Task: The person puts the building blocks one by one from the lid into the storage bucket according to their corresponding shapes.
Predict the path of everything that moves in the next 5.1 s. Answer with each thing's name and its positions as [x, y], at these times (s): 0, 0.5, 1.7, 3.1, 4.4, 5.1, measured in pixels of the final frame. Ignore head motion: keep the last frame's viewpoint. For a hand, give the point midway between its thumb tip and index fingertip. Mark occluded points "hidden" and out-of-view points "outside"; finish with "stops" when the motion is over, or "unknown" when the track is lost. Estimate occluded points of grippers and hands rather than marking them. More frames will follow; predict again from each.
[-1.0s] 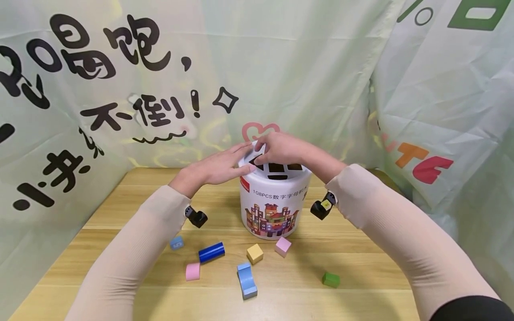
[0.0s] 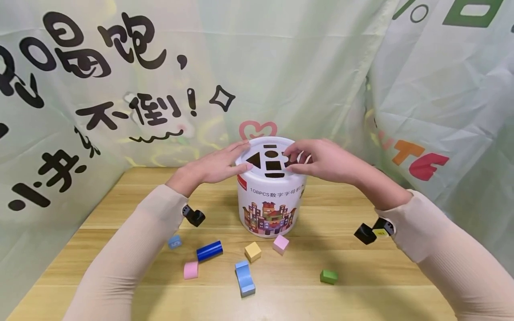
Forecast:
green block: [328, 276] [328, 276] [328, 276] [326, 278] [313, 189] [295, 161]
right hand: [291, 165] [311, 194] [335, 266] [332, 276] [320, 191] [301, 156]

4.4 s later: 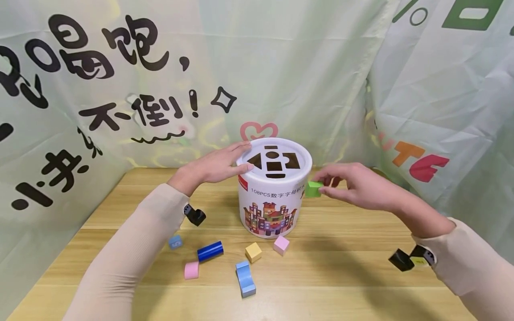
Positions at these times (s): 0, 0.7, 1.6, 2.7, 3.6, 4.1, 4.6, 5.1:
green block: [313, 189] [296, 161] [275, 143] hidden hidden hidden hidden hidden
right hand: [320, 191] [302, 156] [280, 139] [278, 143] [292, 153] [300, 169] [310, 191] [307, 220]

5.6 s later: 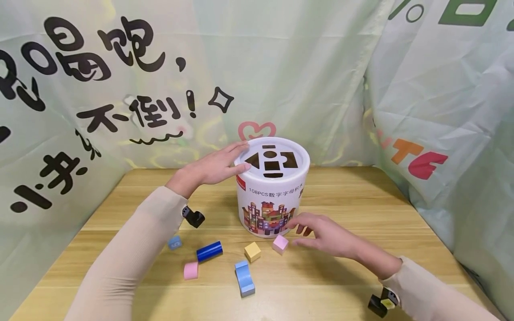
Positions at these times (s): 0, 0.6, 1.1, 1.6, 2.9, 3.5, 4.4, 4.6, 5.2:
light pink cube: [280, 243] [280, 244] [277, 245] [280, 247] [287, 198] [281, 169] [271, 163] [271, 163] hidden
right hand: [293, 237] [285, 248] [281, 250] [282, 248] [291, 200] [286, 168] [275, 162] stops

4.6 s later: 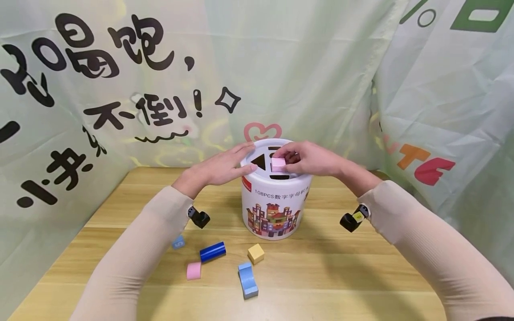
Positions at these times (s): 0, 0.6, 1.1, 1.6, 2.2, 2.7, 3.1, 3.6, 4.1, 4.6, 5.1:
right hand: [281, 166] [283, 166] [285, 168] [292, 179] [293, 205] [284, 227] [272, 240] [262, 246] unknown

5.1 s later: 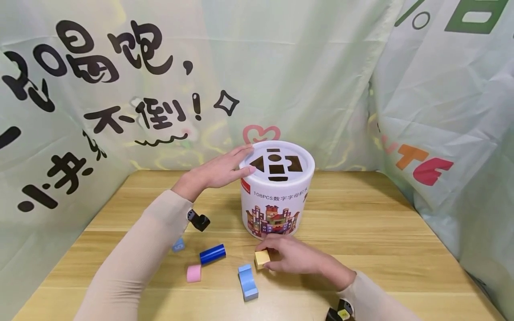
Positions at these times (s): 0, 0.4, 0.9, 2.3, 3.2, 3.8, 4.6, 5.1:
yellow cube: [262, 259] [270, 251] [279, 233] [283, 168] [277, 165] [276, 167] hidden hidden
right hand: [263, 262] [271, 251] [281, 235] [287, 167] [280, 164] [278, 167] [279, 167] [282, 167]

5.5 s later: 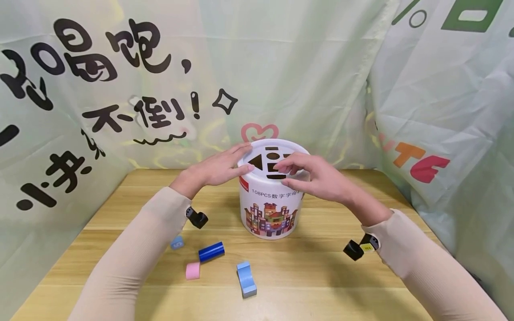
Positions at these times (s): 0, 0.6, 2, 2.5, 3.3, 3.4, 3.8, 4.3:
light blue arch block: [247, 279] [247, 279] [247, 279] [246, 278] [262, 255] [265, 250] [275, 230] [288, 192]
right hand: [284, 177] [285, 215] [253, 271] [252, 279] [266, 253] [268, 248] [277, 230] [292, 192]

